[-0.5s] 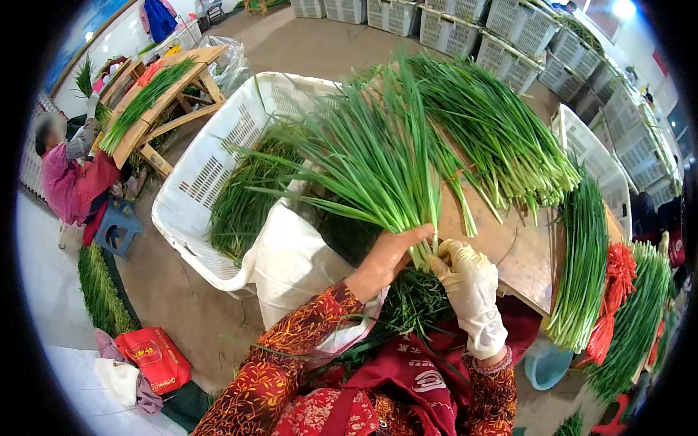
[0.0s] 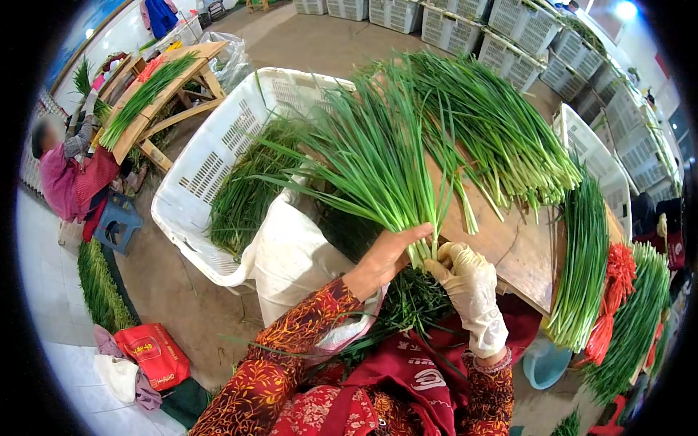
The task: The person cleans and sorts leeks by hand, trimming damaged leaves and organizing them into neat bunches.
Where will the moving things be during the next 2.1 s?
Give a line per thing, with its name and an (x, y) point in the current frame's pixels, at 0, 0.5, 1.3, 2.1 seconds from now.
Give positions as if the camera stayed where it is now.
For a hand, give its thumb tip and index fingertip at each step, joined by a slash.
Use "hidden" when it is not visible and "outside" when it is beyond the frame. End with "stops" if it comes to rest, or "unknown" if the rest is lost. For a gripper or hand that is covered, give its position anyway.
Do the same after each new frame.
right hand: (430, 265)/(443, 260) (442, 229)/(446, 227) (439, 211)/(437, 219) (451, 301)/(457, 289)

